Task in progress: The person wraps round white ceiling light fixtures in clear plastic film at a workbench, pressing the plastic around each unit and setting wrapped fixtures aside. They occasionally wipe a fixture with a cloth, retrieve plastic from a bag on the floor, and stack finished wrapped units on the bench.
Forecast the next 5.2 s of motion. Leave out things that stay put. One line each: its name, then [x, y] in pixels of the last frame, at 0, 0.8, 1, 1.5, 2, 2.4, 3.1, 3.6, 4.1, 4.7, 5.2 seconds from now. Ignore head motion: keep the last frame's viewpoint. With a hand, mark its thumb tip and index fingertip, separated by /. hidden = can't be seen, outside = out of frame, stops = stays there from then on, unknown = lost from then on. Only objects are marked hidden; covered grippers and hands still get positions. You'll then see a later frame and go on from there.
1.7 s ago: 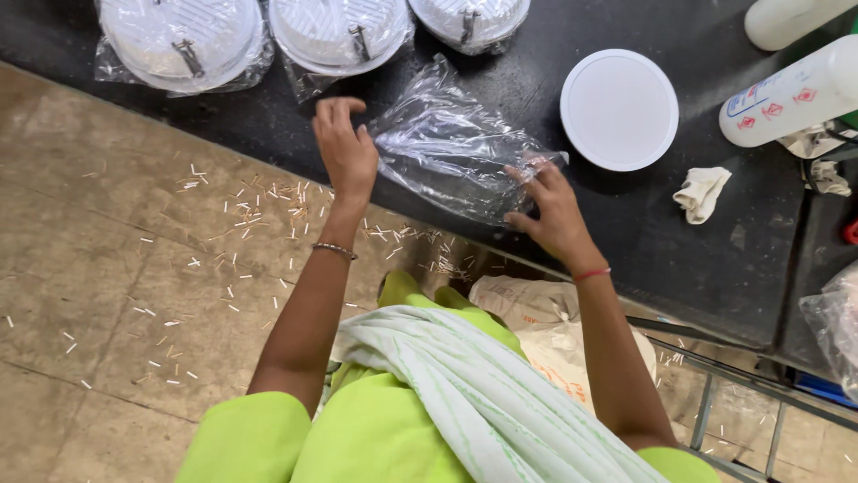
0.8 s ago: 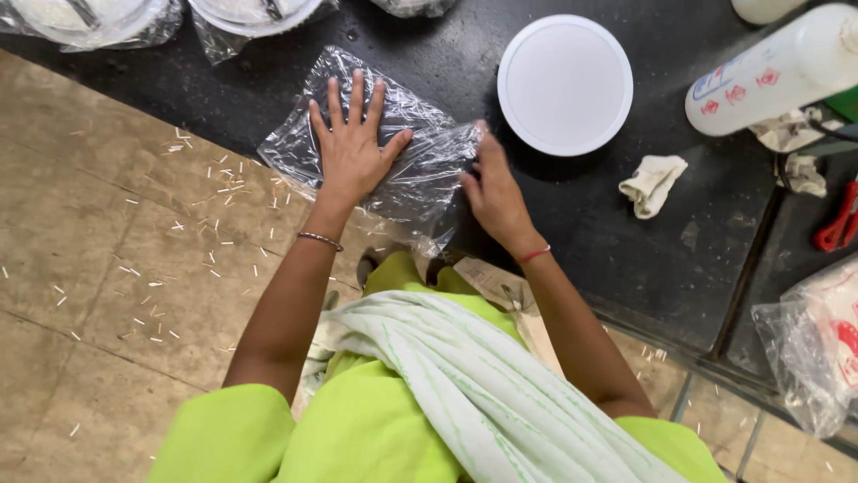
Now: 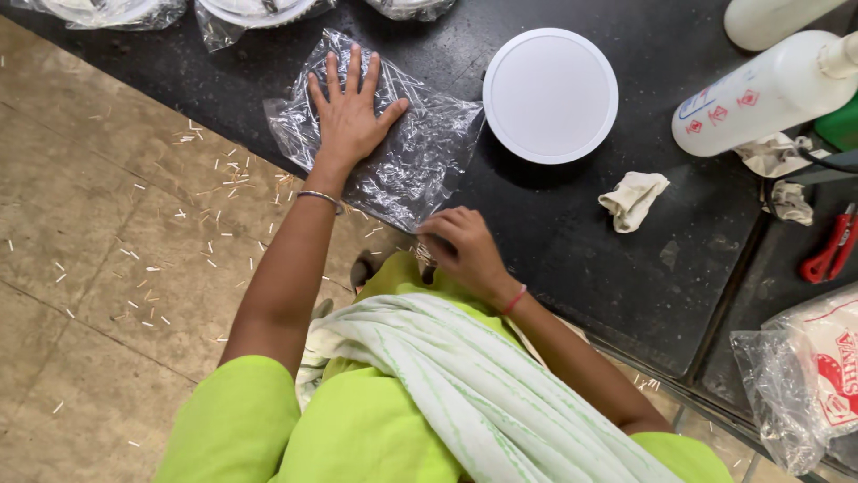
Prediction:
clear plastic bag: [382, 141] [348, 132] [348, 129] [357, 126] [436, 112] [448, 132] [469, 134] [471, 138] [450, 157] [446, 164] [463, 180]
round white light fixture: [550, 95] [542, 75] [576, 135] [505, 194] [500, 177] [464, 143] [455, 122] [428, 164] [419, 168] [425, 171] [432, 177]
left hand: [407, 100]/[373, 52] [432, 165]/[423, 125] [432, 141]/[423, 112] [438, 150]/[440, 108] [521, 173]/[524, 133] [531, 205]/[541, 163] [449, 170]/[479, 146] [416, 111]/[430, 87] [440, 102]/[444, 100] [442, 92]/[450, 70] [450, 148]/[450, 134]
right hand: [427, 235]/[427, 226] [602, 111]/[591, 99] [652, 108]/[636, 118] [578, 190]/[561, 191] [565, 195]/[549, 186] [524, 170]/[513, 159] [525, 141]/[523, 135] [536, 144]/[526, 141] [474, 148]/[464, 128] [473, 127]/[467, 128] [480, 116]/[463, 124]

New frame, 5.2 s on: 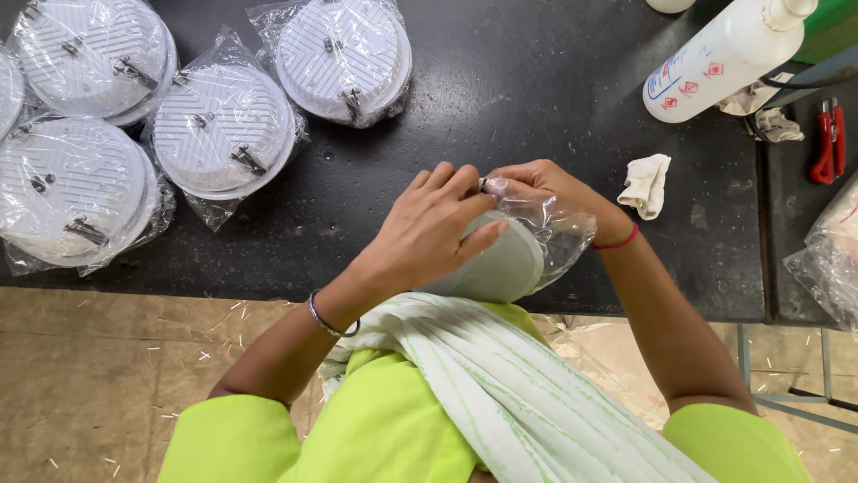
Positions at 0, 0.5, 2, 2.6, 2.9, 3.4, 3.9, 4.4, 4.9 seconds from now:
clear plastic bag: [509, 248] [461, 243] [461, 250] [508, 179] [533, 162] [550, 185] [603, 164] [599, 142] [596, 144]
round white light fixture: [480, 258] [454, 246] [460, 254] [510, 184] [538, 165] [554, 190] [607, 167] [601, 144] [597, 141]
stack of wrapped light fixtures: [343, 59] [343, 59] [343, 59] [343, 59] [352, 54] [364, 50] [520, 26] [576, 17] [583, 7]
stack of wrapped light fixtures: [223, 129] [223, 129] [223, 129] [223, 129] [223, 129] [223, 129] [223, 129] [223, 129] [244, 126]
left hand: [494, 231]/[482, 215] [565, 274]/[580, 224] [473, 193]/[469, 184] [413, 130]/[389, 106] [357, 56]/[289, 43] [370, 54]/[291, 26] [522, 25]/outside [552, 26]/outside [211, 90]/[150, 112]
right hand: [496, 184]/[479, 194] [524, 219]/[499, 204] [504, 210]/[489, 201] [581, 150]/[583, 145] [611, 176]/[618, 173] [609, 224]/[610, 220] [640, 223]/[642, 219] [639, 198]/[639, 191] [642, 197]/[648, 196]

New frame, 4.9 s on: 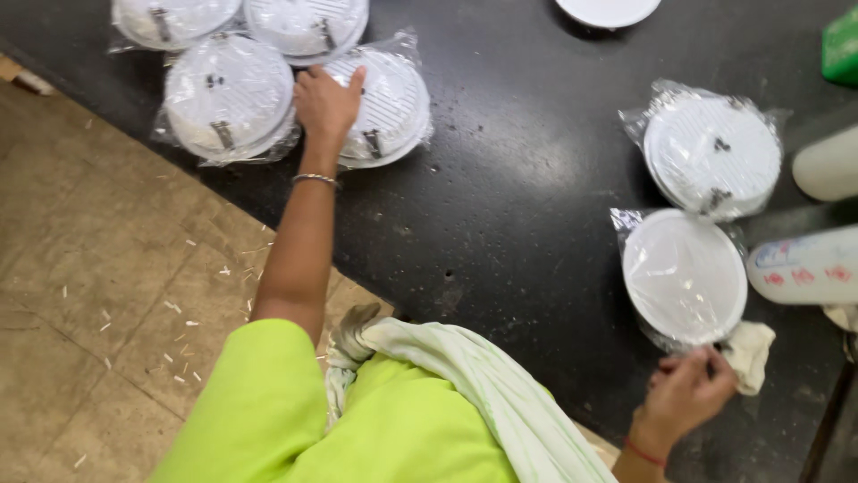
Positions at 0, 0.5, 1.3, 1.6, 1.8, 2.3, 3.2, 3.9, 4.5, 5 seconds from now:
stack of wrapped light fixtures: [375, 107] [448, 132] [611, 140] stops
stack of wrapped light fixtures: [229, 97] [229, 97] [229, 97] [229, 97] [234, 99] [254, 108] [604, 117] [753, 144] [742, 131] [742, 131]
stack of wrapped light fixtures: [306, 20] [306, 20] [306, 20] [306, 20] [306, 20] [306, 20] [306, 20] [306, 20] [303, 7] [345, 44]
left hand: [365, 67]/[310, 61] [439, 101]/[395, 80] [594, 136]/[560, 97] [524, 91]/[490, 53] [285, 44]/[208, 27] [241, 106]/[203, 76] [552, 132]/[550, 84] [739, 123]/[711, 82] outside outside
right hand: [697, 349]/[703, 351] [576, 294]/[584, 281] [588, 206]/[626, 186] [575, 226]/[603, 207] [531, 228]/[544, 207] [344, 151]/[353, 139] [645, 156]/[682, 148] [776, 180]/[823, 183] [560, 98]/[589, 73] [363, 58]/[377, 69]

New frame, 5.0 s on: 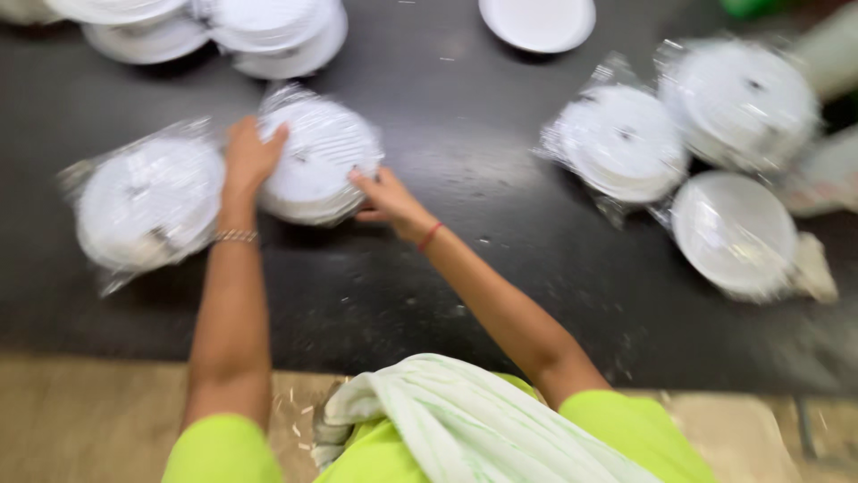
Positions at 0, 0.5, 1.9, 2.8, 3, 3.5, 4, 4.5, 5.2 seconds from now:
stack of wrapped light fixtures: [316, 158] [564, 128] hidden [627, 126] [643, 119] [636, 110] [643, 112] [643, 112] [629, 119]
stack of wrapped light fixtures: [150, 204] [150, 204] [150, 204] [183, 198] [243, 195] [391, 209] [434, 223] [703, 259] [709, 220]
left hand: [296, 118]/[262, 112] [517, 110]/[507, 91] [508, 111]/[487, 60] [159, 208]/[132, 200] [222, 202]/[178, 191] [370, 217]/[334, 194] [416, 225]/[385, 197] [653, 217]/[635, 184] [588, 127]/[550, 83]
right hand: [354, 168]/[359, 167] [604, 147]/[619, 136] unknown

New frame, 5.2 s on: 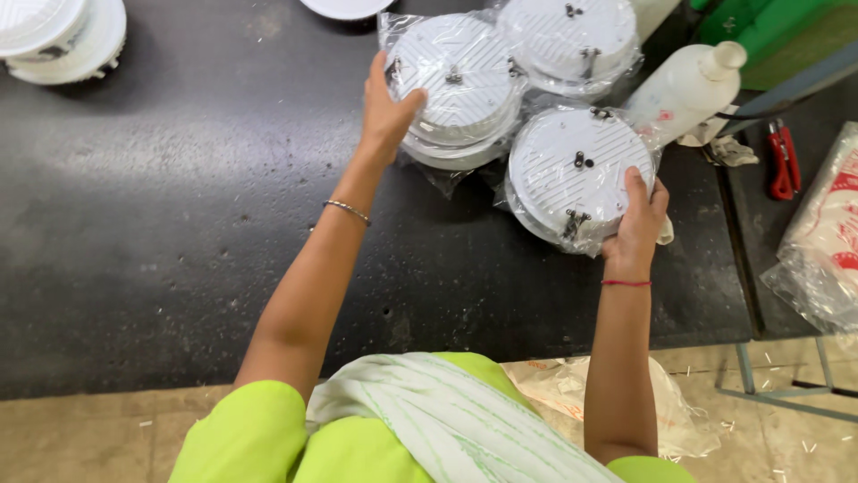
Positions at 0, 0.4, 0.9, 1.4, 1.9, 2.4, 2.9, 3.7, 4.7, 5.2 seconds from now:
stack of wrapped light fixtures: [453, 81] [451, 81] [430, 97] stops
round white light fixture: [37, 20] [37, 20] [37, 20] [37, 20] [46, 7] [104, 136] [236, 131] [279, 154] [291, 156] [291, 156]
round white light fixture: hidden hidden hidden hidden hidden [134, 200] [111, 160] [113, 161] [224, 229] [370, 301]
round white light fixture: [78, 54] [78, 54] [78, 54] [78, 54] [97, 72] [144, 214] [141, 228] [148, 231] [116, 243] [201, 313]
left hand: [420, 94]/[381, 52] [433, 79]/[381, 48] [326, 105]/[285, 85] [60, 81]/[42, 77] [82, 84]/[52, 65] [112, 210]/[100, 195] [98, 224]/[92, 211] [99, 230]/[95, 217] [70, 286]/[61, 252] [168, 386]/[181, 375]
right hand: [637, 172]/[644, 167] [633, 167]/[656, 166] [543, 186]/[547, 176] [261, 286]/[256, 273] [223, 230]/[221, 219] [186, 127]/[191, 128] [301, 128]/[295, 127] [275, 214]/[262, 195] [357, 236]/[350, 229] [469, 293]/[465, 285]

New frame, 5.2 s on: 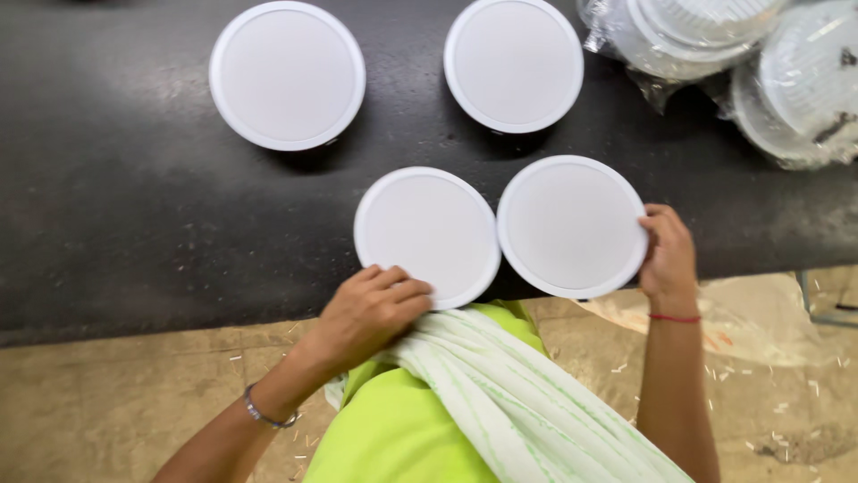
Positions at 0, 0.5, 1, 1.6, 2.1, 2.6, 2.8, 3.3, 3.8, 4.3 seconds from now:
round white light fixture: [572, 225] [554, 215] stops
round white light fixture: [428, 237] [405, 225] stops
small white cloth: hidden outside outside outside outside outside outside [844, 178] [712, 200] [544, 227]
left hand: [411, 309]/[423, 298] [360, 243]/[375, 231] [510, 242]/[524, 231] [573, 262]/[582, 247] [573, 257]/[584, 241] [566, 259]/[575, 241] [585, 254]/[597, 237] [562, 292]/[569, 278] [485, 276]/[468, 255] [523, 262]/[481, 208]
right hand: [649, 218]/[644, 211] [623, 199]/[631, 183] outside outside outside outside outside outside [806, 53]/[802, 49] [563, 237]/[540, 209]

